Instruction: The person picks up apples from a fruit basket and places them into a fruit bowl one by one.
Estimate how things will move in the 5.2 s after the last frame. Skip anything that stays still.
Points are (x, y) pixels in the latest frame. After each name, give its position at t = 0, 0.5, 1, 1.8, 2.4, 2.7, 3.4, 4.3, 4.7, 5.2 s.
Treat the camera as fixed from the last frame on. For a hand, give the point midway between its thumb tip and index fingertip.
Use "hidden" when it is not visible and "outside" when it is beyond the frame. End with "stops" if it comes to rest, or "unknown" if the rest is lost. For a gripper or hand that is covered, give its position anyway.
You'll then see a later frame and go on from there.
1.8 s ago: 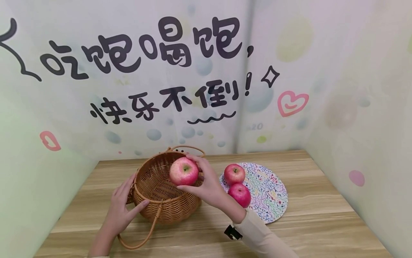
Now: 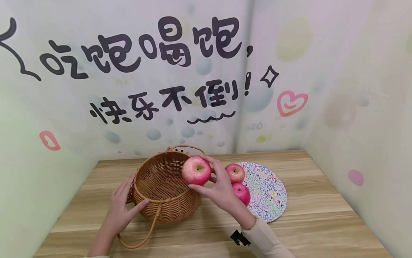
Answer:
pinkish-red apple: (196, 172) (199, 171) (204, 168) (211, 164) (218, 161) (221, 159) (224, 157) (232, 155) (236, 153) (241, 151)
right hand: (194, 170) (197, 168) (202, 166) (210, 162) (216, 159) (219, 157) (223, 155) (231, 152) (235, 150) (240, 149)

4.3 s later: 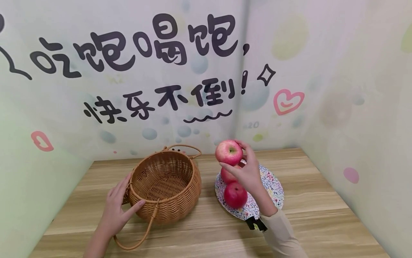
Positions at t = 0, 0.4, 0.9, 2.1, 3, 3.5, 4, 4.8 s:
pinkish-red apple: (229, 154) (233, 152) (238, 151) (247, 150) (250, 151) (251, 153) (251, 155) (252, 159)
right hand: (228, 151) (232, 150) (237, 148) (246, 146) (249, 148) (250, 150) (251, 153) (251, 157)

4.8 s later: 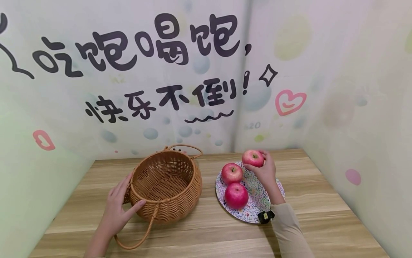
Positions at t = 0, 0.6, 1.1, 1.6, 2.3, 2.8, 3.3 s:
pinkish-red apple: (253, 160) (253, 163) (253, 166) stops
right hand: (252, 157) (252, 161) (251, 164) (250, 165) (250, 166) (250, 166) (252, 163)

